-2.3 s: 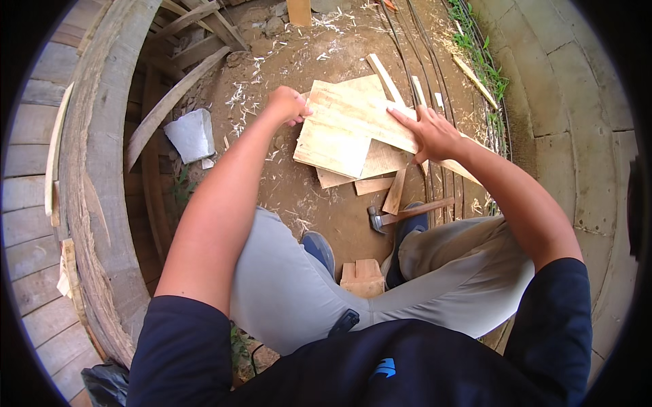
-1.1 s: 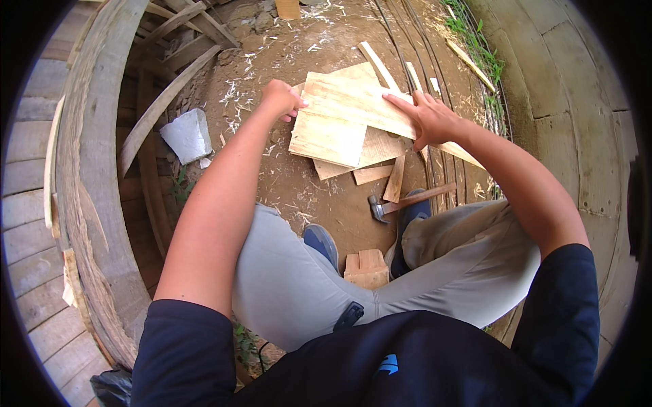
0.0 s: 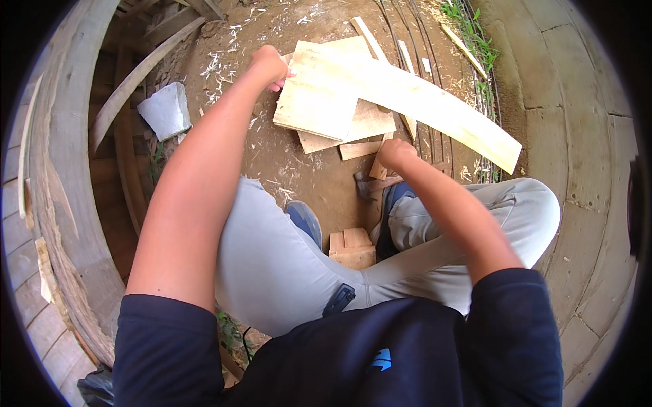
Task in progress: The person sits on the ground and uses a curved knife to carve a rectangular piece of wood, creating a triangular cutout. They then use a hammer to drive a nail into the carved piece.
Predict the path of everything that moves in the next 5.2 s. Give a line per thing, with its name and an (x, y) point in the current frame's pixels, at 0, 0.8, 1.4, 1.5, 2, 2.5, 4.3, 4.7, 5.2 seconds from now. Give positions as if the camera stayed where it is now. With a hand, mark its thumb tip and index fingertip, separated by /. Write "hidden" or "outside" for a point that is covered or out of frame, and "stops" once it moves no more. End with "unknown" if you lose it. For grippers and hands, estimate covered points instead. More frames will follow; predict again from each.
long wooden plank: (407, 95) (414, 96) (422, 100) (430, 101) (427, 97) (427, 97) (418, 101) (409, 95) (409, 94)
short wooden strip: (380, 165) (389, 76) (375, 81) (378, 80) (376, 80) (374, 81) (379, 60) (389, 51) (385, 91)
right hand: (378, 157)/(388, 156) (375, 83)/(385, 79) (373, 88)/(390, 82) (375, 89)/(393, 81) (374, 89)/(392, 74) (373, 89)/(395, 73) (380, 65)/(386, 63) (397, 66)/(396, 48) (392, 69)/(400, 68)

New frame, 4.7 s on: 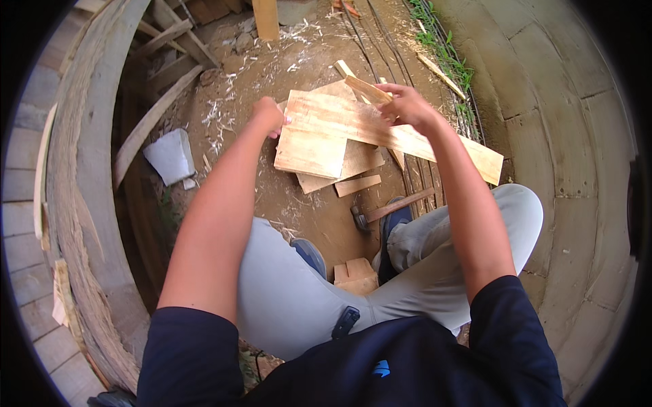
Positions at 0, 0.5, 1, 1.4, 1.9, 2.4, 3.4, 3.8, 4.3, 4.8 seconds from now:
long wooden plank: (392, 129) (391, 129) (395, 127) (402, 128) (405, 129) (397, 133) stops
short wooden strip: (369, 92) (369, 129) (363, 125) (361, 125) (362, 125) (357, 127) stops
right hand: (377, 105)/(375, 88) (374, 108)/(380, 105) (375, 111)/(384, 109) (362, 128)/(374, 122) (364, 128)/(382, 88) (361, 128)/(355, 98) (357, 131)/(351, 99) (357, 130)/(351, 98) (359, 130)/(357, 96) (360, 129)/(363, 108)

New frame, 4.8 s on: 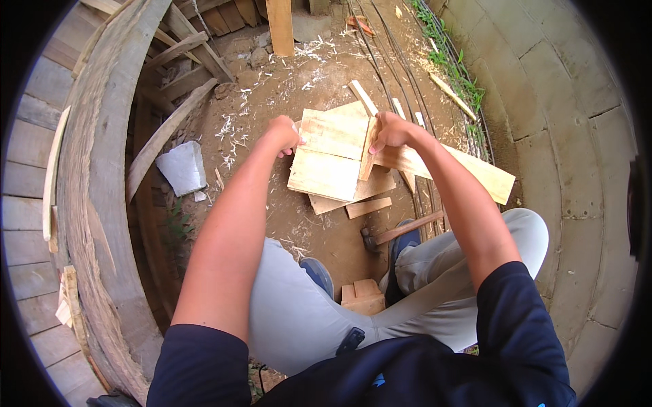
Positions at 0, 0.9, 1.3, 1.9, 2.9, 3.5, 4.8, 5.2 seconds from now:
long wooden plank: (405, 156) (454, 51) (409, 92) (393, 82) (388, 90) (376, 94) (388, 115) (387, 110)
short wooden strip: (369, 149) (434, 19) (387, 51) (377, 55) (374, 59) (365, 60) (369, 57) (364, 35)
left hand: (304, 142)/(294, 143) (439, 95)/(402, 47) (396, 56)/(399, 69) (356, 59)/(381, 80) (355, 58)/(385, 86) (338, 62)/(373, 68) (364, 48)/(378, 75) (356, 30)/(369, 57)
right hand: (374, 151)/(376, 129) (446, 22)/(451, 9) (403, 55)/(412, 42) (390, 56)/(411, 43) (382, 62)/(407, 45) (374, 68)/(435, 33) (382, 59)/(436, 34) (413, 32)/(437, 6)

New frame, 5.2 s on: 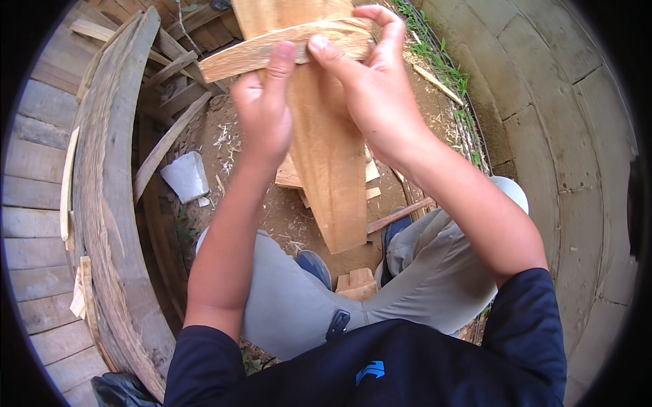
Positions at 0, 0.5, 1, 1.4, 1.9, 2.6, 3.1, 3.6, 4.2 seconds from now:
long wooden plank: (318, 102) (234, 98) (286, 164) (293, 185) (298, 188) (295, 185) (297, 192) stops
short wooden strip: (287, 47) (205, 28) (295, 143) (298, 170) (306, 169) stops
curved knife: hidden (344, 134) (370, 128) (419, 90) (321, 169) (316, 171) (313, 167) (302, 163) (304, 160)
left hand: (280, 45)/(302, 62) (183, 24)/(212, 31) (298, 142)/(295, 139) (304, 171)/(299, 165) (306, 168)/(285, 162) (311, 170)/(294, 174) (314, 169)/(301, 180) stops
right hand: (316, 35)/(350, 4) (362, 151)/(367, 131) (372, 141)/(378, 135) (423, 100)/(428, 107) (335, 181)/(344, 180) (330, 183)/(332, 179) (323, 172)/(331, 171) (313, 174)/(315, 170) (307, 172)/(315, 165)

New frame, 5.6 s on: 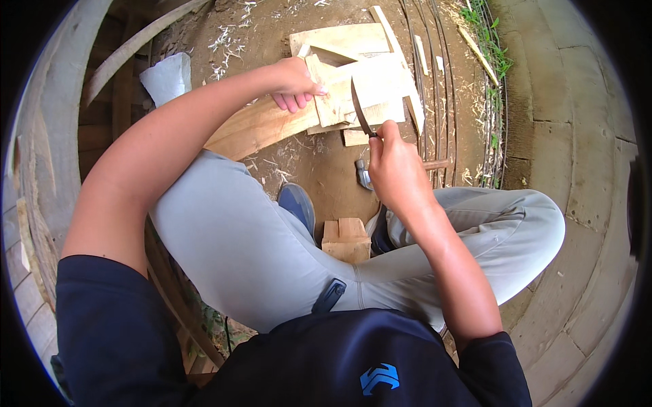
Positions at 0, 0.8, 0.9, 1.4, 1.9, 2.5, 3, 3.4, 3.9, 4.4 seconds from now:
curved knife: (365, 122) (354, 132) (352, 129) (352, 132) (357, 136) (345, 116) (375, 90) (349, 98) (342, 100) (340, 86)
right hand: (377, 140)/(386, 142) (366, 156)/(371, 158) (364, 153)/(370, 163) (367, 161)/(371, 163) (368, 164)/(371, 166) (358, 150)/(363, 148) (382, 123)/(395, 131) (360, 112)/(369, 112) (356, 114)/(360, 114) (353, 104)/(363, 92)

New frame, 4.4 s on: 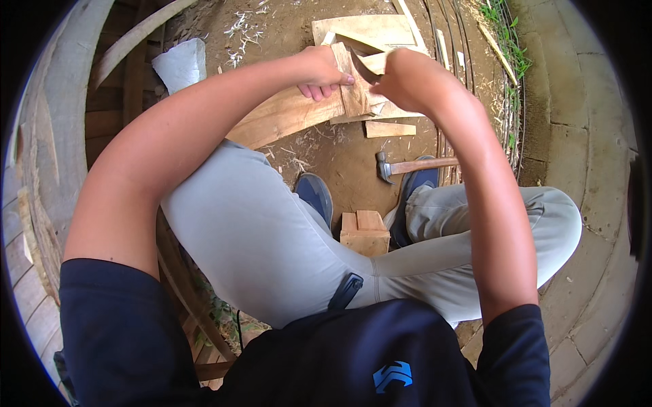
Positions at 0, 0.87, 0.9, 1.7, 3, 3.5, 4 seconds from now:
curved knife: (370, 75) (393, 82) (389, 84) (374, 86) (410, 91) (373, 81) (367, 88)
right hand: (383, 94)/(393, 83) (396, 100)/(404, 110) (391, 102)/(400, 111) (383, 118)/(388, 115) (408, 117)/(417, 124) (374, 99)/(384, 106) (377, 113)/(382, 109)

